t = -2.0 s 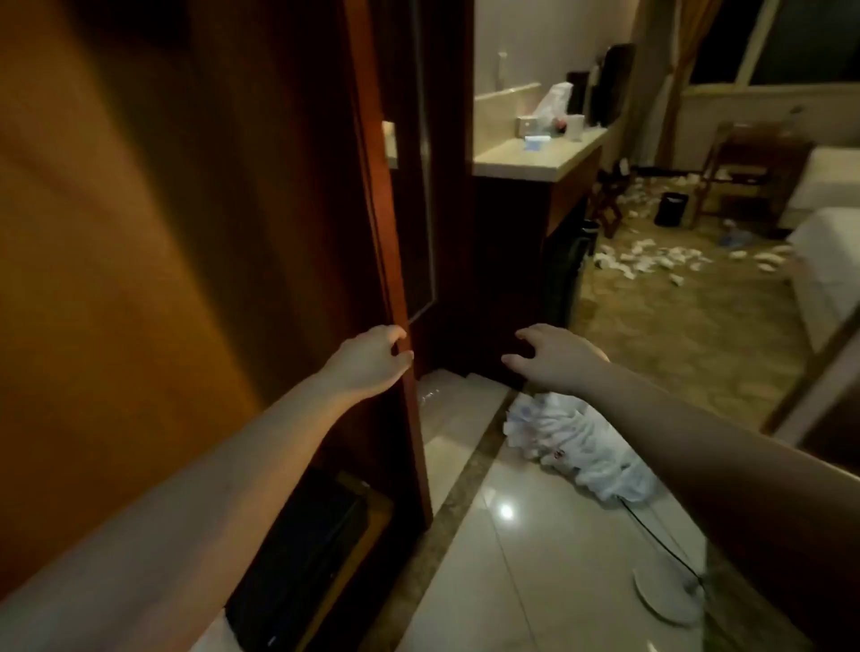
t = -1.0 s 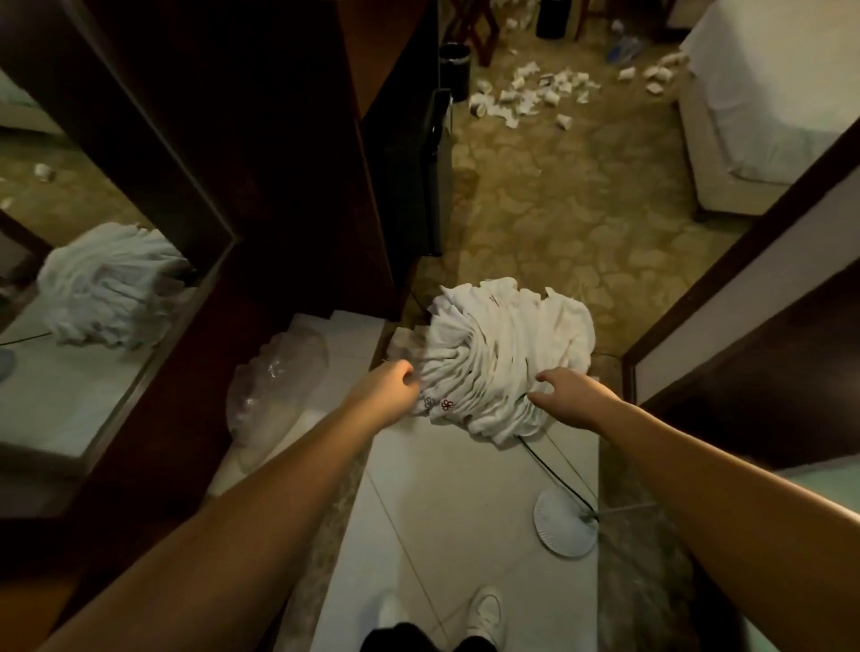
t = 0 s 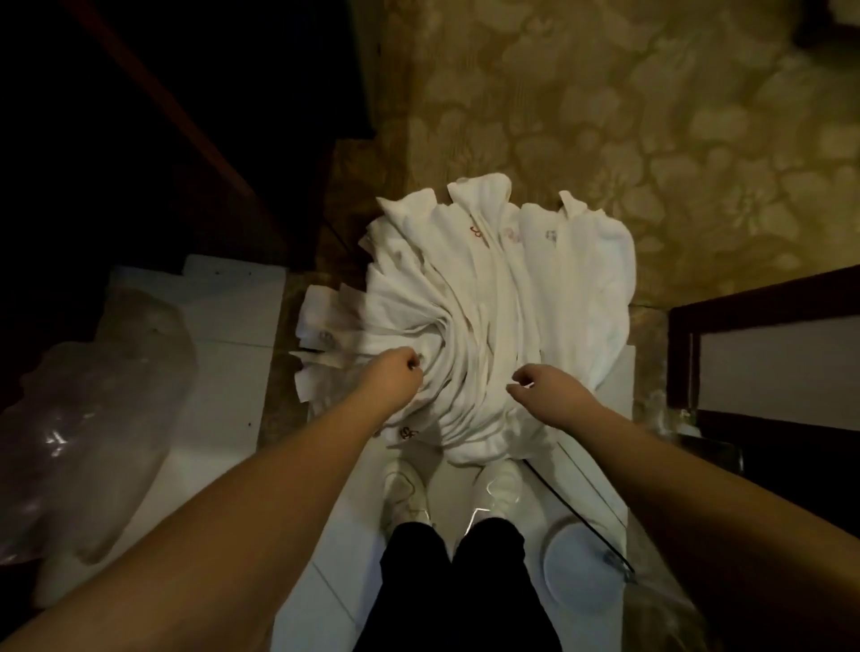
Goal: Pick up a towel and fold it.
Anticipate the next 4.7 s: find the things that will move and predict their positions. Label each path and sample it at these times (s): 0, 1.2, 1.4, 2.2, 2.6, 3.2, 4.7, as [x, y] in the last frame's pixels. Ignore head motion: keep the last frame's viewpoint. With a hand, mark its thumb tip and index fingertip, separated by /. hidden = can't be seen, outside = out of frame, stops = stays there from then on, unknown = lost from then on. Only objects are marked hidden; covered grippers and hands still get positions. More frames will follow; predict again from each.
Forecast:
white towel with red flower logo: [441, 329] [490, 331] [510, 337] outside hidden hidden hidden
left hand: [416, 369]/[416, 376] [431, 316]/[450, 307] [444, 299]/[464, 307] unknown
right hand: [506, 385]/[514, 378] [551, 342]/[545, 341] [561, 322]/[551, 322] outside/[834, 470] unknown

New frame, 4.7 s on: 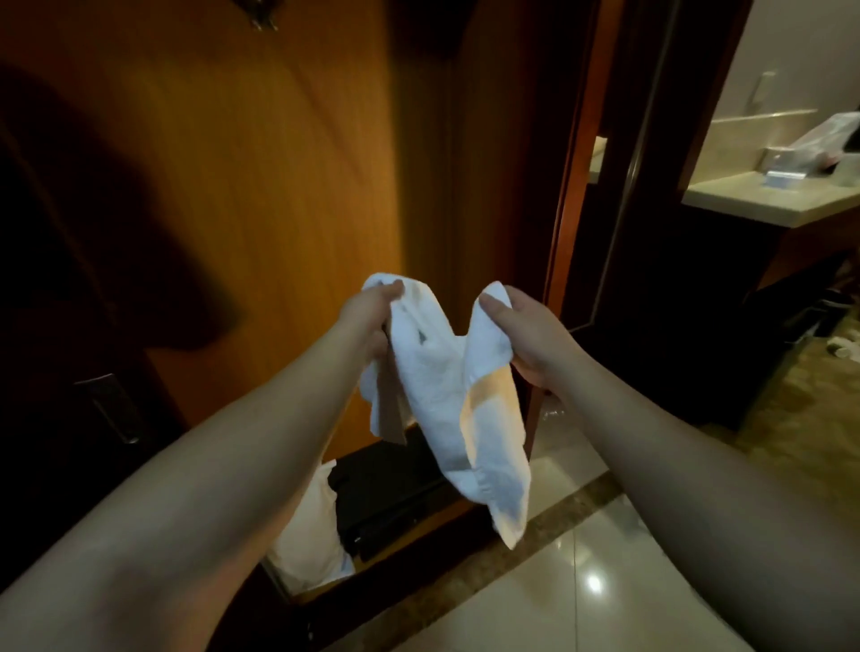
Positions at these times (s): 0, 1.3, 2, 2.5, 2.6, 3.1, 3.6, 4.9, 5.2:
white towel with red flower logo: [450, 390] [432, 405] [469, 383] [487, 425] [485, 424] [473, 445] [483, 452] [510, 414] [528, 421]
left hand: [405, 282]/[409, 306] [426, 276]/[413, 291] [361, 341]/[359, 340] [366, 363]/[357, 364] [360, 346]/[360, 348] [396, 354]/[399, 362] [474, 338]/[485, 339] [468, 367]/[452, 326] [438, 359]/[435, 348]
right hand: [476, 295]/[471, 299] [499, 246]/[497, 253] [593, 249]/[587, 253] [612, 290]/[607, 298] [612, 293]/[607, 302] [566, 361]/[555, 369] [494, 343]/[479, 342] [534, 307]/[520, 297] [572, 290]/[548, 293]

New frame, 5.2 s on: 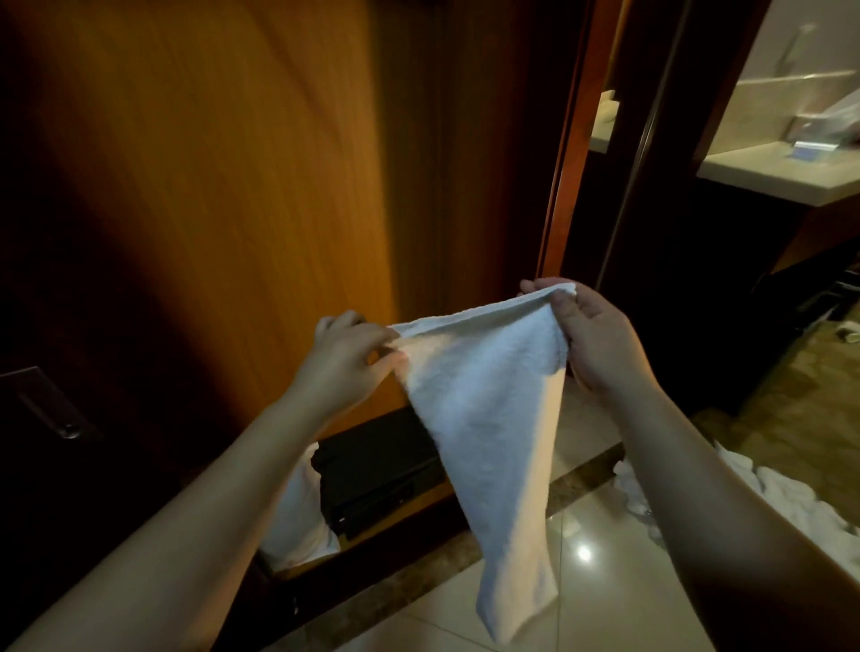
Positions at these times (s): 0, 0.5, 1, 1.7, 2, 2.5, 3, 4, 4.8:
white towel with red flower logo: [497, 430] [497, 409] [471, 379] [448, 428] [448, 436] [471, 452] [460, 476] [448, 406] [486, 406]
left hand: [400, 355]/[400, 342] [397, 321]/[398, 277] [391, 268]/[380, 266] [389, 279]/[387, 278] [377, 302]/[375, 306] [402, 358]/[413, 359] [424, 411]/[437, 407] [468, 464]/[454, 398] [464, 284]/[471, 265]
right hand: [554, 282]/[528, 283] [569, 277]/[543, 280] [571, 240]/[554, 247] [542, 326]/[512, 313] [550, 326]/[525, 323] [530, 324]/[516, 321] [500, 401]/[480, 419] [437, 425]/[450, 367] [523, 265]/[494, 273]

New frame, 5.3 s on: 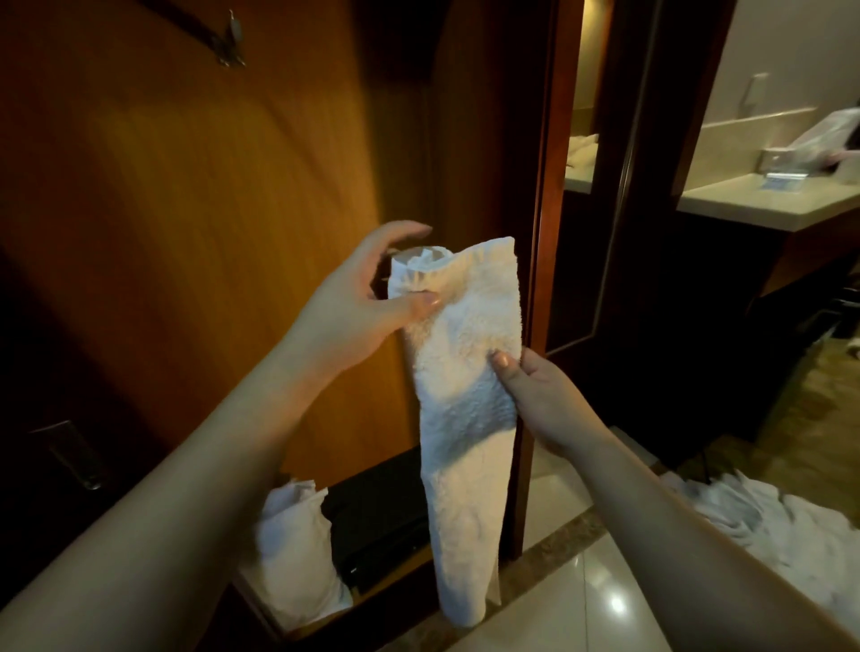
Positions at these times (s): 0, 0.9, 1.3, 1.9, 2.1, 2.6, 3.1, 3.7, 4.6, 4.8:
white towel with red flower logo: [466, 410] [500, 406] [494, 399] [473, 375] [469, 365] [454, 356] [461, 365] [474, 380] [416, 213] [433, 164]
left hand: [438, 298]/[428, 222] [424, 275]/[401, 282] [452, 247]/[462, 261] [446, 216]/[428, 218] [439, 194]/[425, 197] [410, 165]/[390, 167] [421, 177]/[402, 179] [413, 293]/[438, 324] [421, 266]/[425, 271] [371, 234]/[394, 252]
right hand: [484, 352]/[471, 353] [521, 324]/[493, 330] [527, 298]/[498, 305] [490, 372]/[486, 354] [474, 417]/[466, 390] [465, 406]/[464, 388] [477, 404]/[468, 413] [510, 278]/[486, 288] [416, 111]/[428, 156] [468, 78]/[455, 121]

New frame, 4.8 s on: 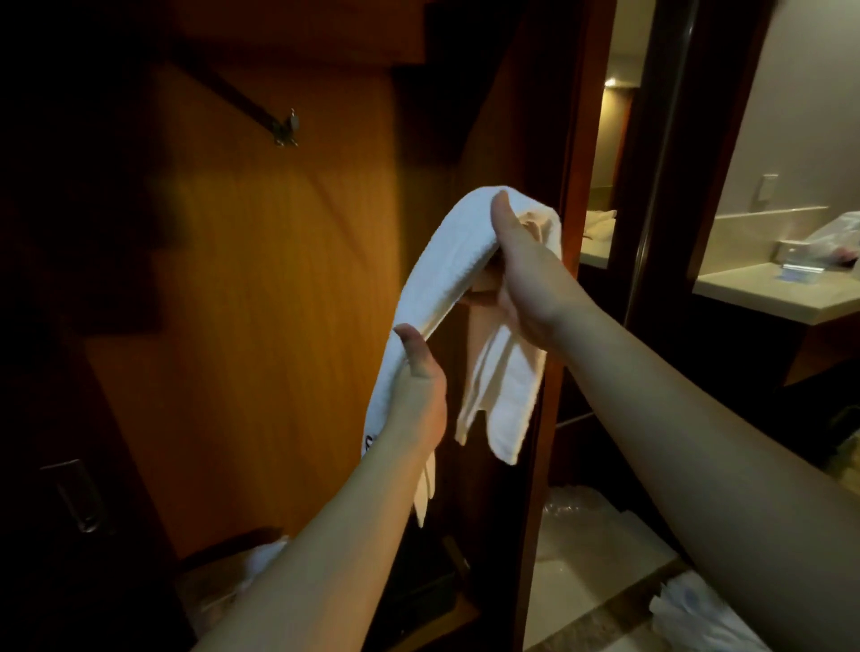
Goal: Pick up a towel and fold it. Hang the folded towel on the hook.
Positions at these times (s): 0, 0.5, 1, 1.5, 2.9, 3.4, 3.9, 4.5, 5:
white towel with red flower logo: [454, 249] [413, 197] [306, 125] [274, 89] [286, 136] [301, 215] [301, 215] hidden hidden
left hand: [390, 317]/[411, 324] [342, 179]/[352, 196] [187, 67]/[253, 115] [170, 50]/[220, 83] [258, 160]/[274, 175] [293, 278]/[298, 287] [362, 387]/[361, 381] [589, 550]/[580, 531] [729, 596]/[715, 582]
right hand: [488, 195]/[476, 218] [508, 169]/[486, 182] [381, 92]/[370, 124] [312, 41]/[315, 76] [311, 147]/[311, 166] [323, 250]/[331, 251] [409, 413]/[420, 400] [663, 615]/[679, 600] outside

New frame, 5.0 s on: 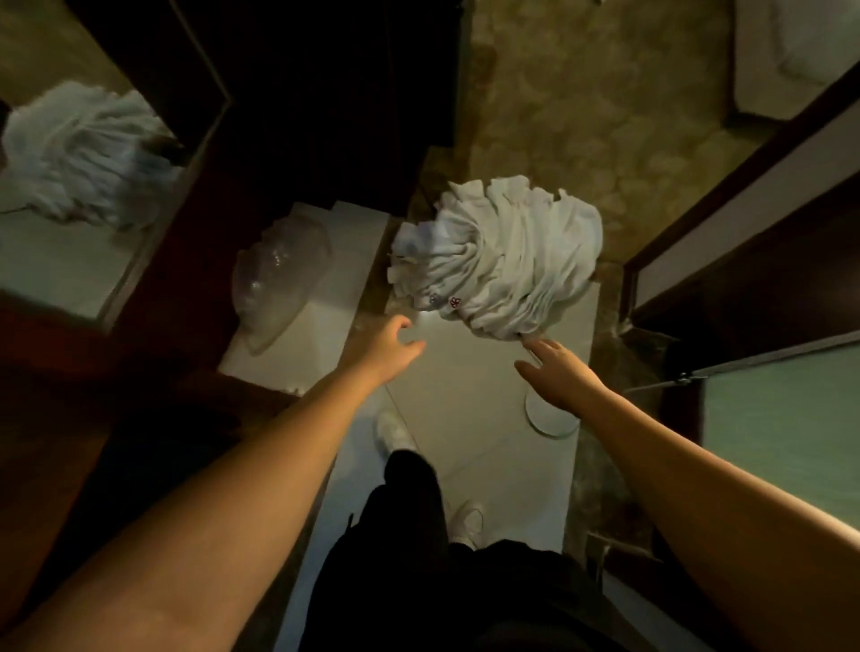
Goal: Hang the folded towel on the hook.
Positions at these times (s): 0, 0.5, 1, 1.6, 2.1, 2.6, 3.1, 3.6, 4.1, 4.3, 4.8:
white towel with red flower logo: hidden hidden hidden [508, 260] [504, 253] [485, 195] [466, 119] [451, 103] [420, 175] [392, 284] outside
left hand: [423, 340]/[408, 322] [453, 237]/[447, 235] [498, 258]/[497, 261] [507, 280]/[502, 283] [495, 265]/[495, 263] [499, 181]/[501, 178] [434, 112]/[426, 112] [350, 43]/[335, 43] outside outside unknown
right hand: [514, 363]/[524, 342] [530, 271]/[540, 273] [533, 278]/[531, 285] [510, 283]/[516, 287] [512, 269]/[511, 270] [497, 189]/[508, 169] [488, 74]/[501, 79] [505, 20]/[523, 34] [493, 76]/[508, 80] [420, 174]/[418, 182] outside

